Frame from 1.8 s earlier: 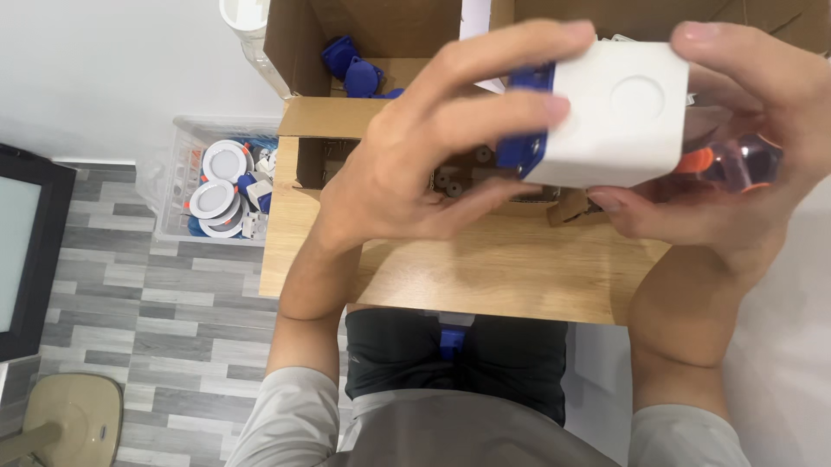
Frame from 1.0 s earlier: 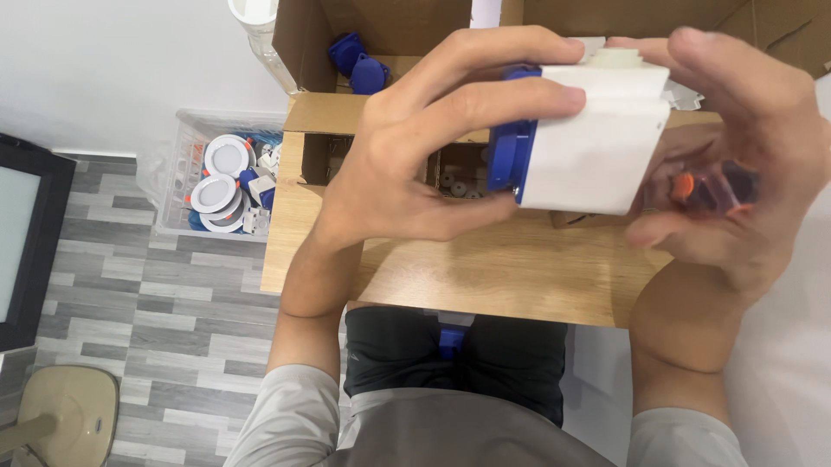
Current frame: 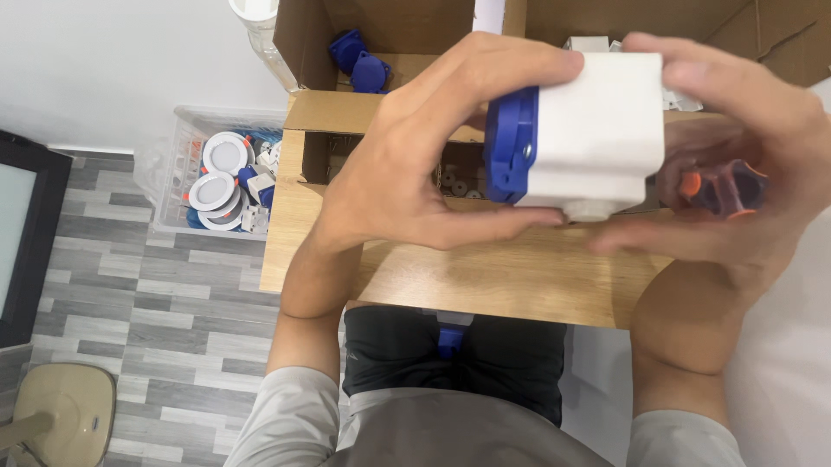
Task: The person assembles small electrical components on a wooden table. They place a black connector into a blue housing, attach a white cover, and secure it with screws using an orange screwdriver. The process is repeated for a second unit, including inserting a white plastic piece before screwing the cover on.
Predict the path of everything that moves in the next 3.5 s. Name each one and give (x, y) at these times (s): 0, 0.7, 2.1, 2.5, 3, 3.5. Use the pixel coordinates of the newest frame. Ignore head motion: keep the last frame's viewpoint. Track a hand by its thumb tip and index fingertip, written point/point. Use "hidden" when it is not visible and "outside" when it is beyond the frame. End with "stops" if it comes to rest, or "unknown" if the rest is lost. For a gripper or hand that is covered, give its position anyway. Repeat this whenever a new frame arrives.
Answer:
assembled white socket box with blue lid: (575, 134) (586, 152) (521, 125) (329, 81) hidden hidden
orange-handled screwdriver: (721, 188) (707, 199) (663, 197) (586, 252) (455, 278) (536, 270)
left hand: (565, 209)/(564, 67) (567, 273)/(585, 33) (536, 180)/(556, 34) (219, 45)/(393, 25) unknown
right hand: (585, 244)/(690, 66) (605, 188)/(679, 100) (601, 139)/(659, 122) (499, 308)/(515, 184) (445, 298)/(430, 265) (512, 263)/(519, 253)

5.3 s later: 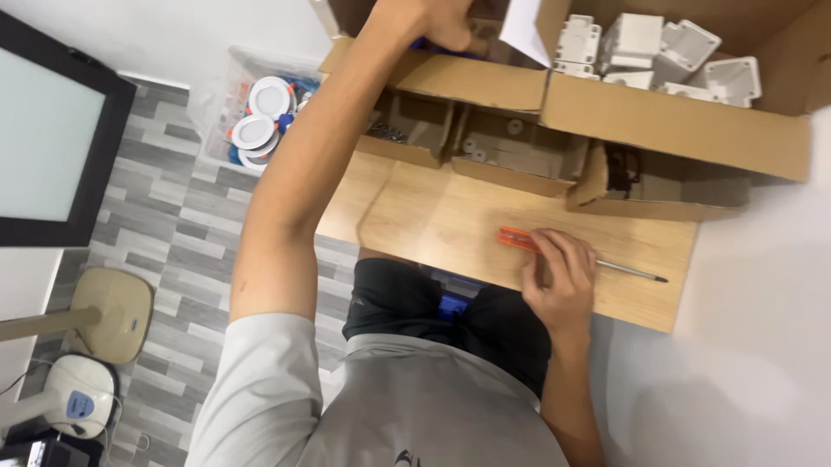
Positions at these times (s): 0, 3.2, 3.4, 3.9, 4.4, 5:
black rubber gasket: hidden (637, 245) (541, 263) (487, 245) stops
left hand: (490, 50)/(469, 27) (488, 282)/(480, 233) (485, 281)/(470, 227) (472, 258)/(475, 260) (474, 245)/(478, 248) (473, 249)/(477, 252)
right hand: (535, 251)/(532, 236) (679, 262)/(674, 248) (585, 262)/(569, 266) (502, 264)/(497, 271) (507, 260)/(500, 262) (504, 258)/(497, 260)

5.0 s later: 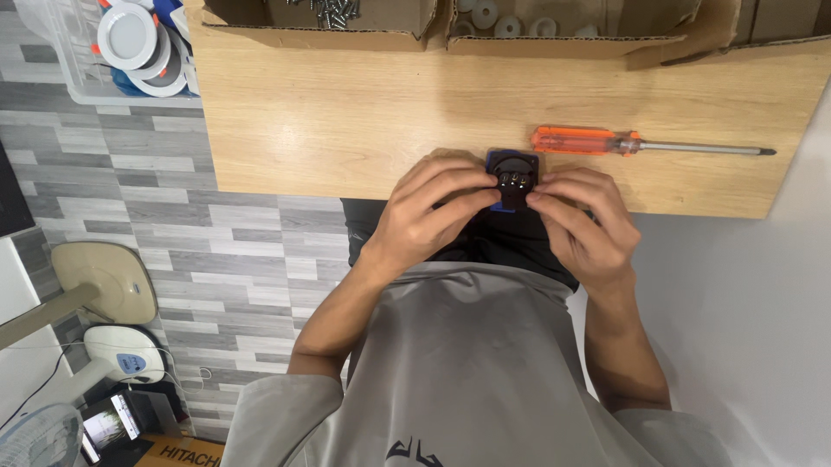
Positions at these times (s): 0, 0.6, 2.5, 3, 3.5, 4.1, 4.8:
blue socket cover with black connector: (512, 179) (512, 178) (518, 188) (524, 171) (484, 172) (424, 174) (454, 191)
black rubber gasket: (514, 179) (513, 178) (516, 180) (517, 168) (478, 169) (424, 174) (453, 194)
white plastic housing: hidden hidden hidden hidden outside (525, 209) (514, 208)
left hand: (494, 189)/(501, 194) (496, 193)/(503, 191) (509, 217)/(512, 144) (527, 206)/(512, 130) (488, 203)/(452, 146) (440, 218)/(407, 130) (420, 195)/(448, 151)

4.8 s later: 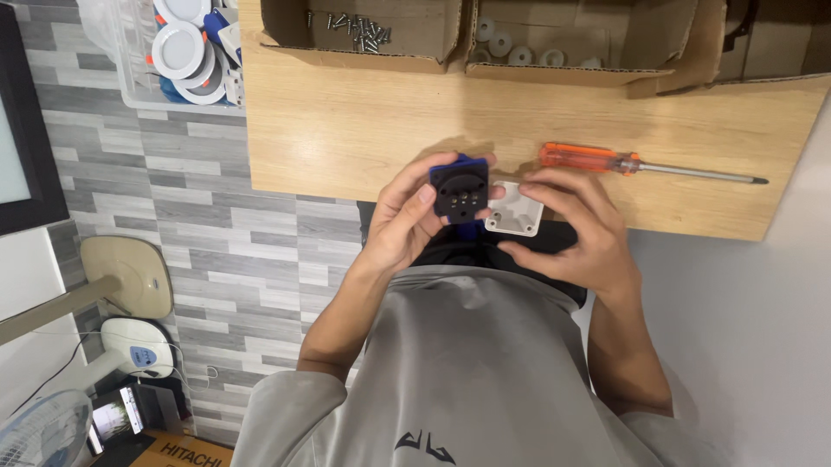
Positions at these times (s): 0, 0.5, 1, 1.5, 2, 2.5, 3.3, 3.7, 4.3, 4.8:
blue socket cover with black connector: (460, 188) (490, 207) (515, 210) (517, 208) (516, 206) (516, 204) (510, 208) (505, 166) (496, 179) (489, 189)
black rubber gasket: (460, 193) (492, 216) hidden hidden hidden hidden hidden hidden hidden hidden
white plastic housing: (514, 209) (525, 200) (539, 190) (541, 191) (539, 190) (523, 188) (501, 221) (498, 188) (482, 206) (486, 194)
small white round plug: hidden hidden hidden hidden hidden hidden hidden hidden (534, 48) (555, 193)
left hand: (430, 192)/(457, 154) (473, 208)/(501, 179) (523, 232)/(529, 190) (524, 226)/(537, 202) (531, 229)/(538, 199) (530, 227)/(525, 207) (528, 234)/(515, 214) (533, 201)/(503, 175) (488, 214)/(515, 172) (501, 230)/(495, 167)
right hand: (506, 233)/(524, 188) (524, 197)/(524, 193) (566, 195)/(572, 175) (544, 207)/(552, 179) (513, 216)/(541, 170) (510, 222)/(538, 172) (513, 11)/(533, 19) outside (528, 48)/(517, 32) (544, 207)/(563, 181)

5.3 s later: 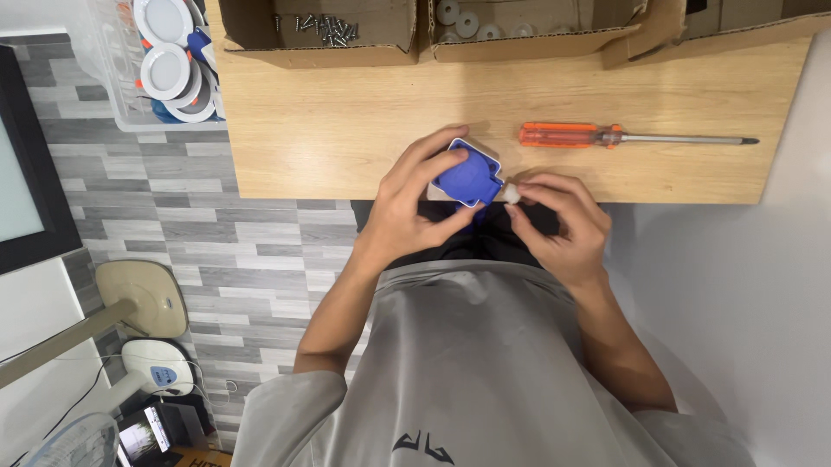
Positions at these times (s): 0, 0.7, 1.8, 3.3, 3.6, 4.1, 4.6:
orange-handled screwdriver: (628, 136) (628, 136) (628, 136) (662, 97) (540, 68) (504, 83) (557, 62)
blue socket cover with black connector: (467, 176) (474, 189) (492, 217) (493, 165) (498, 153) (495, 147) (495, 147)
white plastic housing: (461, 175) (479, 175) (491, 181) (483, 161) (491, 149) (484, 147) (484, 144)
left hand: (487, 200)/(469, 151) (497, 205)/(469, 163) (503, 229)/(487, 207) (510, 193)/(479, 142) (505, 179)/(488, 133) (500, 162)/(495, 126) (498, 175)/(488, 126)
right hand: (507, 199)/(519, 184) (514, 199)/(520, 190) (545, 191)/(518, 192) (750, 114)/(738, 104) (555, 56)/outside (507, 76)/(498, 22) (593, 38)/(595, 36)

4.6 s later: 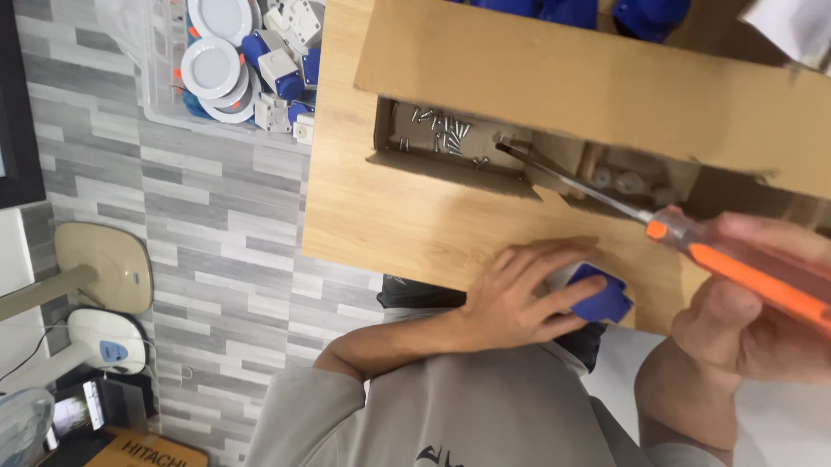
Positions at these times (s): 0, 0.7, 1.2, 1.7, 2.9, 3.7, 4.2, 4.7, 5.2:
orange-handled screwdriver: (665, 227) (750, 357) (732, 369) (734, 367) (780, 397) (761, 382) (741, 395) (730, 393) (741, 405)
blue socket cover with black connector: (599, 294) (603, 322) (603, 322) (603, 322) (604, 328) (600, 332) (601, 334) (604, 341) (607, 340)
white plastic housing: (584, 285) (591, 315) (591, 315) (591, 315) (577, 330) (576, 332) (578, 334) (581, 341) (584, 340)
small metal screw: (500, 137) (550, 280) (564, 325) (555, 327) (644, 372) (647, 374) (661, 390) (659, 389) (683, 415)
left hand: (592, 317)/(599, 277) (551, 325)/(546, 282) (565, 327)/(563, 324) (557, 338)/(550, 333) (599, 343)/(627, 316) (598, 357)/(616, 323) (601, 359)/(616, 322) (606, 370)/(618, 325) (608, 371)/(621, 324)
right hand: (753, 277)/(731, 248) outside outside outside outside (710, 358)/outside (772, 449)/(810, 417) (678, 401)/outside (735, 444)/outside

